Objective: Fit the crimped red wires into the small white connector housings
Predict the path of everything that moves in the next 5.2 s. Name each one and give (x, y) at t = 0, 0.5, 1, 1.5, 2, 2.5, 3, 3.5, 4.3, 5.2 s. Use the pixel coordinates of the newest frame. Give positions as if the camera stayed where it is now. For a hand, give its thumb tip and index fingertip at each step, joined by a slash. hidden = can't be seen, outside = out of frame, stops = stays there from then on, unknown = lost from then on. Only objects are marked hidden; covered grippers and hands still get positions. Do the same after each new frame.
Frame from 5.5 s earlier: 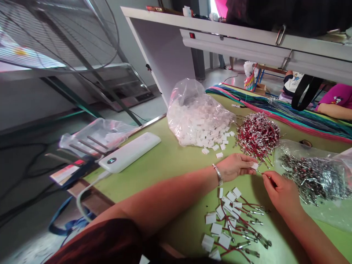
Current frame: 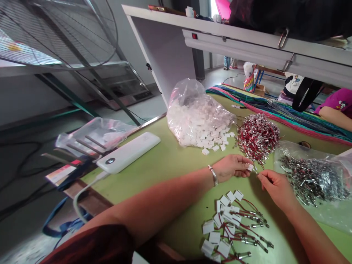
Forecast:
small white connector housing: (250, 167) (254, 172) (251, 173) hidden hidden hidden hidden hidden (226, 193) (226, 193)
crimped red wire: (256, 170) (258, 173) (255, 178) (253, 174) (253, 160) (257, 169) (254, 182) (250, 200) (241, 197) (241, 197)
small metal sleeve: hidden hidden hidden hidden (270, 171) (261, 170) (258, 182) (257, 188) (254, 199) (254, 199)
left hand: (253, 167)/(253, 165) (258, 174)/(255, 172) (255, 174)/(252, 173) (255, 176)/(249, 174) (250, 162)/(247, 166) (258, 173)/(252, 173) (251, 181)/(249, 185) (256, 200)/(248, 199) (253, 165)/(252, 171) (256, 172)/(255, 178)
right hand: (259, 176)/(260, 185) (257, 175)/(260, 185) (253, 180)/(256, 194) (288, 168)/(288, 171) (271, 171)/(271, 176) (262, 173)/(258, 174) (257, 183)/(258, 189) (276, 167)/(273, 168) (275, 164)/(275, 167) (291, 169)/(290, 172)

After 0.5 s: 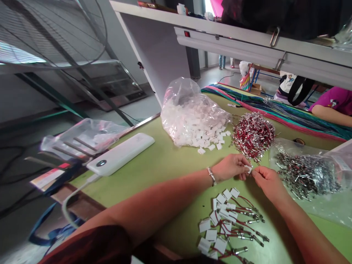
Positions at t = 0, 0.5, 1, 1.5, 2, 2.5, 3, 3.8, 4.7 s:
small white connector housing: (249, 169) (247, 171) hidden hidden hidden hidden hidden (222, 191) (222, 191)
crimped red wire: (253, 171) (250, 176) (249, 171) (249, 158) (252, 167) (249, 179) (246, 197) (237, 195) (237, 195)
small metal sleeve: hidden hidden hidden (265, 168) (256, 167) (253, 179) (252, 185) (249, 196) (249, 196)
left hand: (253, 171)/(250, 170) (251, 172)/(248, 171) (250, 173)/(245, 172) (245, 160)/(243, 164) (253, 170)/(247, 171) (247, 178)/(245, 183) (252, 196)/(245, 196) (248, 163)/(248, 168) (252, 169)/(251, 176)
right hand: (253, 172)/(255, 182) (248, 178)/(252, 191) (283, 165)/(283, 168) (267, 168)/(266, 173) (257, 170)/(254, 172) (252, 180)/(254, 186) (271, 164)/(268, 165) (270, 161)/(270, 164) (285, 165)/(285, 168)

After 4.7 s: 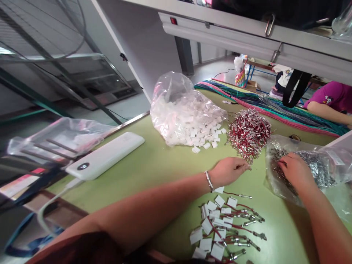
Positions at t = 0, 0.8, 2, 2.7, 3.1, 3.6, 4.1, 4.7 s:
crimped red wire: (247, 168) (248, 172) (248, 170) (250, 168) (248, 172) (249, 171) (244, 177) (237, 211)
small white connector housing: hidden hidden (226, 156) (239, 164) (240, 167) (240, 168) (240, 177) (228, 206)
left hand: (248, 167)/(248, 173) (245, 172)/(245, 177) (225, 159)/(227, 153) (243, 170)/(241, 164) (243, 173)/(245, 167) (244, 171)/(244, 170) (246, 184)/(246, 179) (234, 210)/(228, 213)
right hand: (282, 162)/(281, 165) (253, 175)/(248, 179) (249, 173)/(249, 177) (253, 171)/(248, 170) (250, 172)/(248, 180) (252, 174)/(252, 181) (246, 179)/(246, 186) (252, 162)/(248, 160)

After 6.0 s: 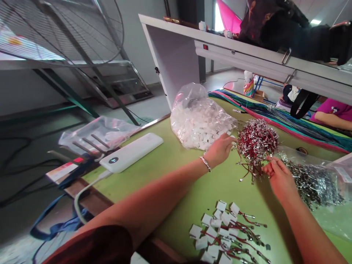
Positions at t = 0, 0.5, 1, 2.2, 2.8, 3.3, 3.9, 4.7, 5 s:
small white connector housing: hidden (246, 173) (251, 186) hidden hidden (248, 179) hidden hidden (243, 161)
left hand: (231, 145)/(237, 143) (251, 170)/(254, 170) (261, 183)/(256, 185) (251, 170)/(251, 176) (248, 171)/(251, 176) (249, 173)/(254, 177) (248, 174)/(251, 178) (244, 155)/(244, 158) (247, 156)/(246, 158)
right hand: (272, 160)/(268, 158) (276, 158)/(275, 161) unknown

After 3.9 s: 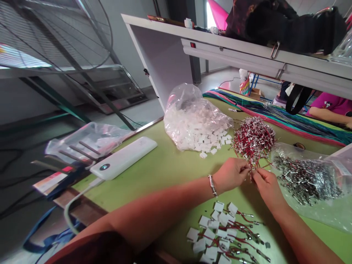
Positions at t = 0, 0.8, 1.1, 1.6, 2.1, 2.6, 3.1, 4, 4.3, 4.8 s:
small white connector housing: hidden hidden (239, 159) (243, 162) (245, 167) (247, 170) (246, 174) (244, 172) hidden hidden
crimped red wire: hidden hidden (249, 168) (249, 172) (250, 172) (250, 174) (249, 174) (252, 171) (253, 176) (259, 180)
left hand: (245, 172)/(248, 177) (240, 154)/(240, 156) (243, 155)/(242, 157) (246, 162)/(245, 158) (248, 167)/(246, 163) (250, 171)/(249, 168) (251, 175)/(246, 173) (248, 179)/(252, 174) (247, 177)/(251, 183) (248, 181)/(259, 184)
right hand: (251, 172)/(255, 184) (263, 177)/(268, 181) (251, 167)/(252, 171) (250, 171)/(250, 178) (250, 174)/(250, 181) (250, 177)/(254, 184) (248, 175)/(251, 184) (249, 174)/(253, 185) (279, 159)/(273, 158) (284, 172)/(283, 174)

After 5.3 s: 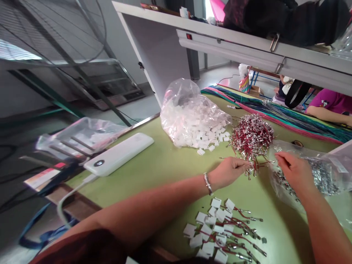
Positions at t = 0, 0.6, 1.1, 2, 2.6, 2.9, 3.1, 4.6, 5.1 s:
crimped red wire: (250, 163) (250, 163) (246, 173) (231, 200) stops
small metal sleeve: (276, 154) (256, 164) (249, 173) (245, 205) stops
crimped red wire: hidden hidden hidden (248, 171) (248, 159) (246, 161) (246, 162) (246, 164) (246, 166)
left hand: (249, 167)/(251, 173) (249, 168)/(249, 176) (241, 175)/(238, 178) (245, 173)/(241, 180) (247, 160)/(247, 169) (243, 159)/(244, 167) (244, 162)/(245, 170) (245, 166)/(244, 175) (244, 167)/(243, 175)
right hand: (277, 157)/(274, 157) (257, 164)/(254, 165) (247, 172)/(249, 179) (276, 162)/(274, 165) (261, 168)/(258, 170) (278, 173)/(279, 173) (277, 173)/(276, 174) (253, 168)/(249, 167) (252, 170)/(248, 171)

